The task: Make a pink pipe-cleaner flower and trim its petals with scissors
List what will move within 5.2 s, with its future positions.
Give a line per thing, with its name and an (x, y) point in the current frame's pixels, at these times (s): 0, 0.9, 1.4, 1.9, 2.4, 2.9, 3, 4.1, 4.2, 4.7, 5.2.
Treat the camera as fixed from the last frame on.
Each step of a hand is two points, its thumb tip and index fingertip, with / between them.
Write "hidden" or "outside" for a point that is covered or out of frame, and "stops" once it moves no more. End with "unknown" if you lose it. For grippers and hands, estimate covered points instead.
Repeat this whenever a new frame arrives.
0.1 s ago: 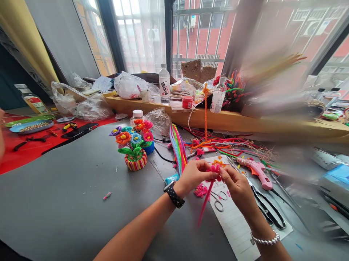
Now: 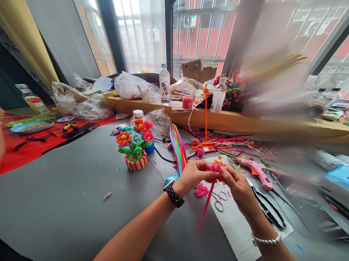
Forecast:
pink pipe-cleaner flower: (215, 170) (219, 168) (217, 170) (216, 170) (215, 171) (214, 172) (214, 172) (215, 173) (215, 170) (204, 158) (191, 148)
left hand: (223, 174)/(214, 175) (222, 174)/(220, 168) (220, 170)/(216, 169) (222, 172)/(218, 174) (222, 174)/(218, 177) (223, 174)/(216, 178) (223, 173)/(216, 178) (223, 176)/(215, 180) (221, 171)/(214, 177) (208, 156)/(205, 161) (195, 146)/(193, 148)
right hand: (221, 170)/(222, 181) (227, 165)/(221, 165) (222, 167)/(219, 167) (222, 167)/(221, 168) (221, 169)/(218, 170) (221, 169)/(219, 173) (220, 169)/(219, 172) (221, 169)/(218, 172) (221, 168)/(218, 169) (206, 175)/(205, 184) (200, 181)/(201, 191)

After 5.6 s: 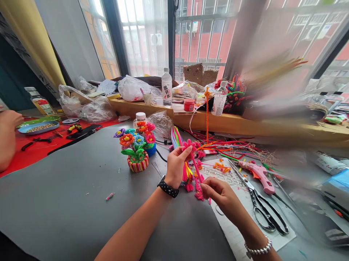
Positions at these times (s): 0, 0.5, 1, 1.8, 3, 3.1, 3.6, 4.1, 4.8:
pink pipe-cleaner flower: (190, 149) (182, 145) (212, 179) (218, 180) (235, 170) (234, 170) (222, 177) (211, 181) (207, 185)
bundle of multicolored pipe cleaners: (179, 145) (179, 145) (179, 145) (179, 145) (179, 145) (179, 145) (179, 145) (179, 145) (180, 152)
left hand: (193, 148)/(193, 148) (187, 143)/(186, 142) (221, 186)/(218, 188) (221, 187)/(215, 190) (217, 183)/(211, 185) (216, 182)/(210, 184) (215, 190)/(212, 190) (215, 186)/(208, 191) (187, 158)/(178, 163)
right hand: (202, 185)/(203, 195) (202, 192)/(207, 206) (216, 175)/(216, 181) (218, 175)/(219, 183) (237, 165)/(234, 167) (236, 166)/(233, 168) (222, 172)/(221, 179) (212, 178)/(213, 185) (209, 178)/(207, 188)

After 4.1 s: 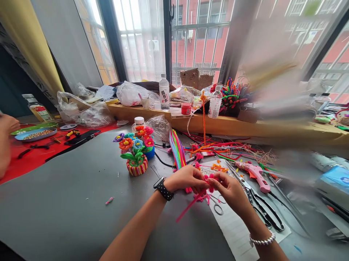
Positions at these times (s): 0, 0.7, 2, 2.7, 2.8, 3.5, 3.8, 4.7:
pink pipe-cleaner flower: (209, 182) (205, 186) (219, 206) (224, 188) (228, 189) (231, 190) stops
bundle of multicolored pipe cleaners: (178, 151) (178, 155) (198, 143) (198, 148) (207, 155) (218, 164) stops
left hand: (212, 186)/(206, 192) (185, 160)/(177, 166) (197, 161)/(195, 146) (197, 160)/(196, 148) (203, 168)/(204, 153) (212, 168)/(213, 168) (206, 160)/(207, 164) (206, 165)/(208, 163)
right hand: (210, 179)/(211, 186) (207, 179)/(205, 189) (204, 194)/(193, 189) (215, 174)/(211, 172) (219, 170)/(214, 167) (220, 171)/(217, 171) (221, 170)/(219, 170) (222, 172)/(219, 172)

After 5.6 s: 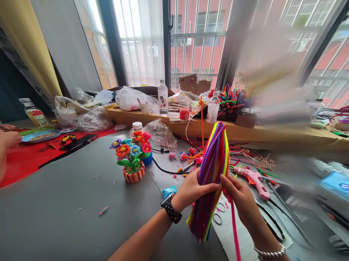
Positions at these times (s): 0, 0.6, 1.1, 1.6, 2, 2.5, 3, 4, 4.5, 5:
pink pipe-cleaner flower: (230, 198) (235, 193) (229, 198) (218, 220) (223, 214) (230, 221) (227, 232) (220, 212) (219, 196) (216, 179)
bundle of multicolored pipe cleaners: (211, 178) (210, 173) (212, 181) (186, 165) (193, 162) (182, 156) (182, 155) (179, 150) (185, 165) (185, 165)
left hand: (221, 188)/(215, 172) (200, 161)/(206, 172) (227, 202)/(222, 172) unknown
right hand: (220, 177)/(221, 188) (227, 174)/(225, 179) (219, 179)/(218, 186) (199, 200)/(195, 202) (204, 189)/(205, 200) (212, 200)/(203, 203) (207, 208)/(194, 205) (207, 191)/(201, 192) (211, 182)/(207, 183) (222, 175)/(216, 173)

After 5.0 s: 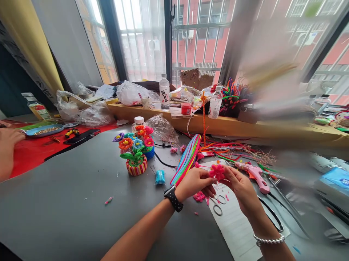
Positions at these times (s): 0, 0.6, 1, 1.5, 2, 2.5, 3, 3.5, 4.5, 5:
left hand: (222, 180)/(213, 188) (216, 174)/(214, 180) (212, 171)/(212, 175) (210, 174)/(207, 176) (215, 174)/(212, 178) (209, 171)/(207, 177) (212, 177)/(210, 180) (215, 173)/(214, 172) (212, 172)/(215, 170) (211, 171)/(215, 169)
right hand: (223, 169)/(216, 167) (219, 173)/(217, 173) (217, 175)/(213, 174) (213, 175)/(210, 173) (220, 170)/(219, 168) (215, 174)/(213, 173) (213, 174)/(213, 173) (218, 171)/(216, 170) (215, 173)/(213, 171) (215, 174)/(213, 171)

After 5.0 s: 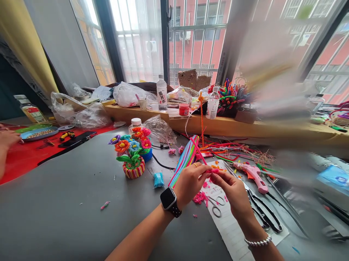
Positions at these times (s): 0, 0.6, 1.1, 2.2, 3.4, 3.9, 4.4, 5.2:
left hand: (209, 173)/(214, 170) (209, 174)/(211, 172) (209, 175)/(212, 175) (208, 173)/(206, 159) (208, 175)/(202, 160) (208, 176)/(211, 164) (208, 174)/(206, 163) (209, 173)/(212, 172)

